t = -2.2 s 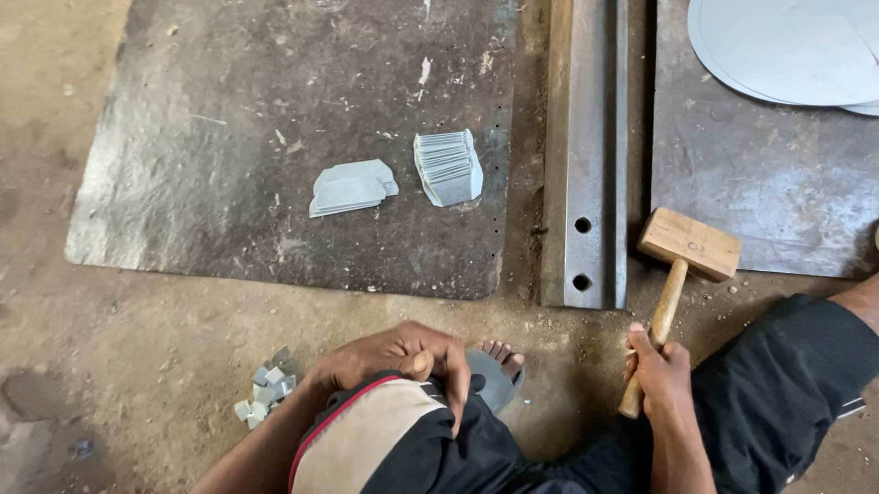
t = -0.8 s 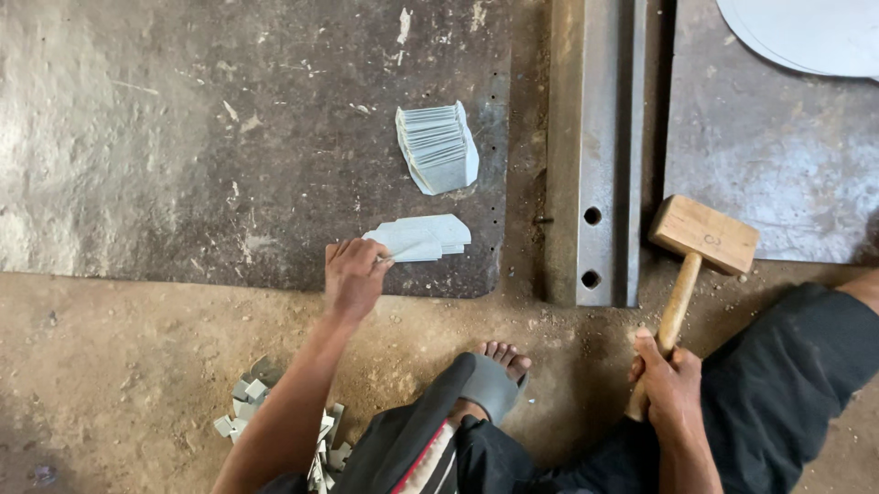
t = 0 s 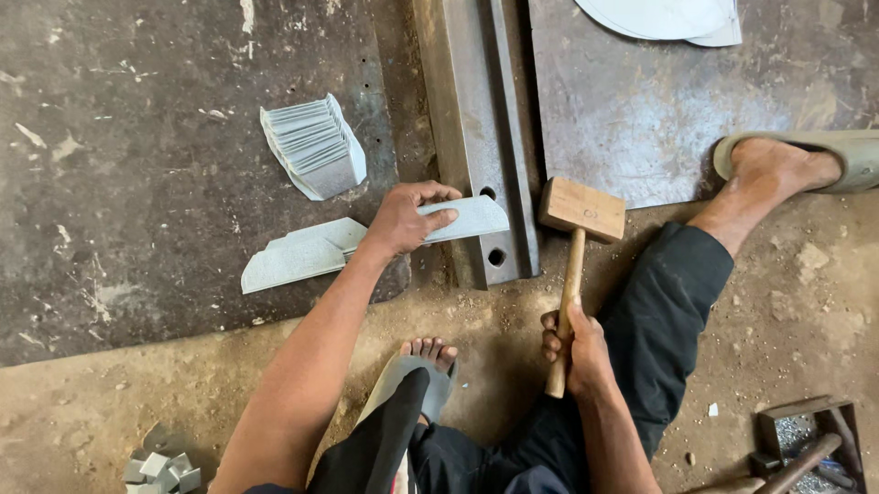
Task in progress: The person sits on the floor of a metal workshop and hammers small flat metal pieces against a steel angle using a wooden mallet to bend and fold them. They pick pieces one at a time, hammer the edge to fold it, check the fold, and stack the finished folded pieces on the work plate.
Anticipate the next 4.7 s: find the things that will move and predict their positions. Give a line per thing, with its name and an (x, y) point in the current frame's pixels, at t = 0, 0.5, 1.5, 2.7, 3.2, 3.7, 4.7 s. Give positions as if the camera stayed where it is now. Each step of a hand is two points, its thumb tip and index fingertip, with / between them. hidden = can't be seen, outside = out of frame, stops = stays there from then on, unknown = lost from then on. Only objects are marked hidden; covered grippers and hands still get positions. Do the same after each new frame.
wooden mallet: (580, 228) (585, 231) (716, 300) (630, 275) (533, 241) (626, 172) (559, 221)
small sheet metal piece: (456, 220) (456, 217) (451, 214) (447, 213) (449, 215) (463, 252) (458, 205)
left hand: (456, 217)/(457, 199) (455, 214)/(464, 195) (449, 212)/(460, 194) (447, 209)/(441, 195) (447, 209)/(443, 191) (453, 229)/(469, 213) (451, 208)/(461, 188)
right hand: (576, 300)/(560, 317) (572, 310)/(556, 341) (567, 377)/(557, 391) (568, 347)/(557, 345) (551, 354)/(550, 352) (544, 304)/(544, 294) (546, 332)/(540, 349)

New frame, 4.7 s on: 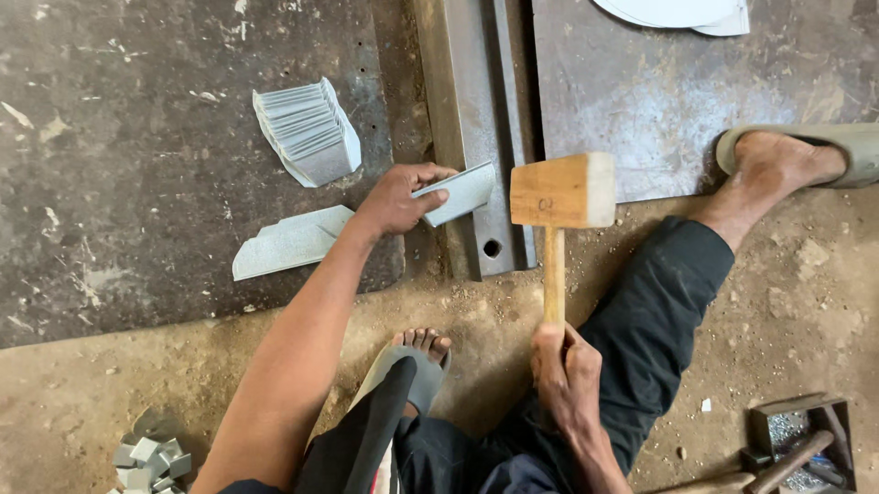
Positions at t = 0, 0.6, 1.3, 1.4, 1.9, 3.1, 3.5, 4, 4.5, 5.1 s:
wooden mallet: (556, 213) (526, 220) (722, 223) (584, 203) (646, 182) (572, 202) (613, 172) (590, 202) stops
small sheet metal piece: (455, 195) (453, 192) (458, 189) (458, 191) (457, 195) (452, 194) (450, 198) (483, 261) stops
left hand: (447, 198)/(458, 177) (444, 196)/(454, 173) (447, 198)/(442, 189) (447, 194)/(441, 185) (449, 196)/(441, 189) (454, 192)/(441, 184) (449, 194)/(444, 191) (466, 260)/(465, 225) (459, 269)/(448, 248) (449, 255)/(430, 203)
right hand: (540, 325)/(533, 341) (539, 323)/(535, 336) (569, 314)/(549, 329) (542, 302)/(533, 318) (571, 292)/(551, 307) (560, 320)/(555, 331) (601, 258)/(575, 282) (508, 268)/(503, 252) (504, 270)/(505, 264) (495, 275)/(489, 262)

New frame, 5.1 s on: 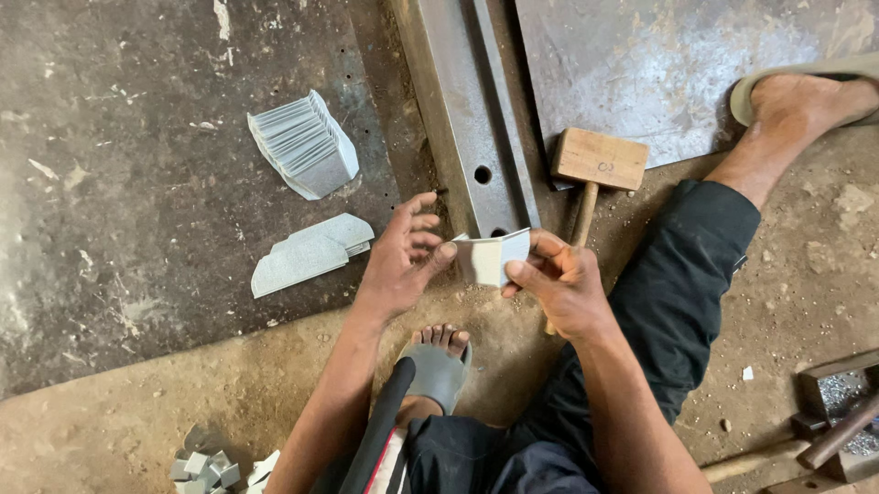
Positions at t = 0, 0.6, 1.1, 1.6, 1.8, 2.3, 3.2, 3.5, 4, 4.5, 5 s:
wooden mallet: (596, 177) (592, 179) (601, 173) (518, 197) (549, 166) (580, 163) (545, 188) (565, 185) (515, 171) (523, 163) (593, 191)
small sheet metal piece: (493, 257) (465, 200) (458, 197) (459, 194) (456, 194) stops
left hand: (457, 249)/(433, 199) (454, 212)/(459, 192) (452, 214)/(458, 213) (450, 204)/(459, 178) (449, 205)/(455, 179) (449, 203)/(456, 178) (447, 204)/(453, 177) (449, 207)/(454, 178) (447, 204)/(454, 178) (445, 200)/(447, 189) (441, 198)/(441, 189)
right hand: (505, 263)/(499, 251) (547, 272)/(567, 274) (581, 271)/(570, 299) (526, 299)/(535, 323) (553, 307)/(543, 325) (561, 289)/(553, 311) (547, 309)/(541, 330) (551, 308)/(546, 339) (545, 282)/(538, 308) (538, 271)/(530, 292) (549, 302)/(540, 330)

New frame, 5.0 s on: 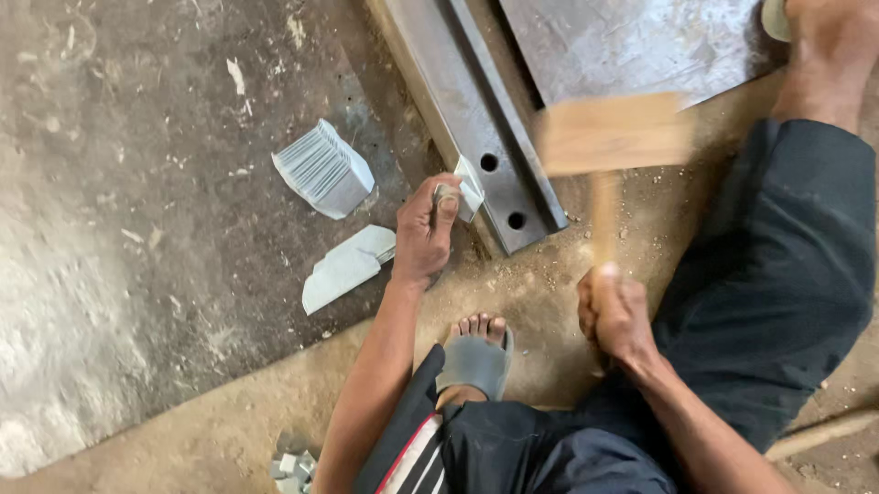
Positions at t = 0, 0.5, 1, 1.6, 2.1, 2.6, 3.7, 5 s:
wooden mallet: (608, 154) (645, 115) (615, 174) (615, 174) (619, 182) (600, 173) (795, 172) (613, 145)
small sheet metal piece: (466, 189) (463, 191) (468, 202) (500, 252) (455, 167) (469, 165) (466, 163) (452, 170)
left hand: (454, 194)/(456, 184) (449, 194)/(452, 183) (435, 184)/(462, 198) (505, 252)/(513, 228) (448, 155)/(450, 137) (462, 152)/(460, 133) (455, 149)/(457, 132) (447, 162)/(443, 143)
right hand: (589, 275)/(585, 304) (603, 236)/(580, 261) (589, 244)/(606, 219) (543, 260)/(547, 253) (593, 256)/(616, 253) (603, 270)/(609, 301) (646, 297)/(623, 306) (589, 266)/(589, 288)

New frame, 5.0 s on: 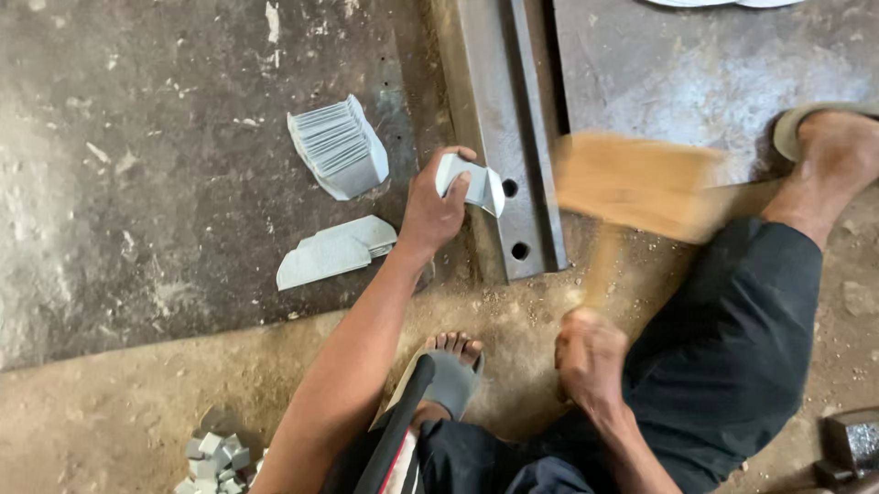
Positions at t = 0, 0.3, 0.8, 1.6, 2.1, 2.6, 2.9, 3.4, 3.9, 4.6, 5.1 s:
wooden mallet: (628, 206) (552, 227) (673, 224) (628, 204) (630, 205) (631, 206) (631, 199) (624, 204) (626, 214) (706, 242) (656, 270)
small sheet metal piece: (471, 184) (471, 182) (472, 183) (378, 198) (373, 178) (355, 180) stops
small sheet metal piece: hidden hidden hidden hidden hidden (344, 249) (334, 262) (486, 212) stops
left hand: (465, 174)/(466, 155) (462, 174)/(464, 155) (462, 172)/(463, 155) (354, 198)/(354, 213) (373, 190)/(368, 171) (336, 267)/(314, 233) (323, 284)/(302, 274) (470, 208)/(466, 201) (482, 215)/(490, 194) (475, 211)/(489, 193) (477, 210)/(484, 191)
right hand: (569, 311)/(562, 333) (569, 335)/(560, 367) (578, 316)/(567, 342) (614, 270)/(596, 291) (616, 270)/(596, 294) (617, 271)/(597, 292) (614, 263)/(595, 284) (611, 271)/(587, 298) (618, 283)/(603, 301) (632, 374)/(602, 379) (580, 364)/(579, 379)

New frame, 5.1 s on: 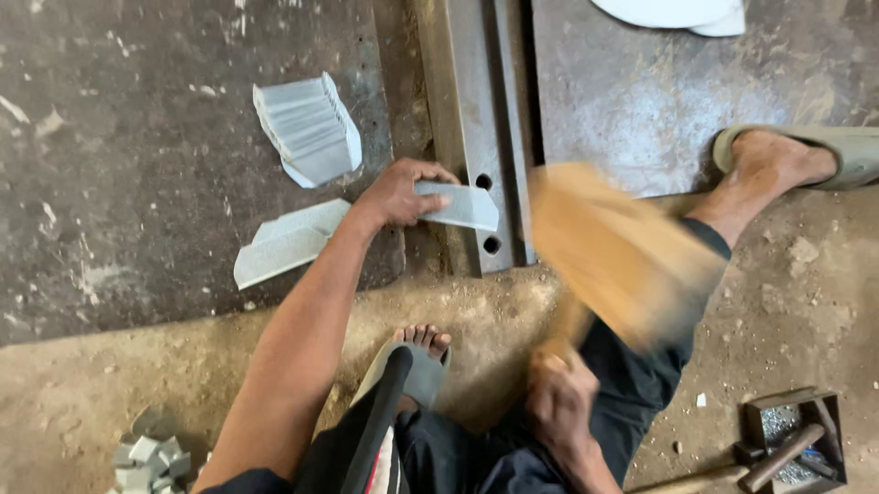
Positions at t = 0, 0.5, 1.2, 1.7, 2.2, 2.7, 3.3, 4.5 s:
wooden mallet: (614, 268) (611, 223) (599, 266) (541, 232) (527, 215) (544, 210) (554, 234) (585, 231)
small sheet metal piece: (453, 206) (454, 207) (446, 204) (444, 202) (441, 202) (402, 198) (404, 296) (457, 183)
left hand: (445, 205)/(452, 187) (447, 206)/(438, 188) (444, 207)/(436, 189) (442, 207)/(435, 189) (442, 205)/(435, 185) (391, 201)/(380, 180) (429, 275)/(440, 236) (446, 193)/(453, 165)
right hand: (541, 357)/(539, 372) (564, 329)/(540, 355) (544, 340)/(536, 343) (543, 342)/(537, 350) (531, 325)/(518, 350) (517, 288)/(510, 317) (430, 313)/(437, 299) (562, 291)/(556, 312)

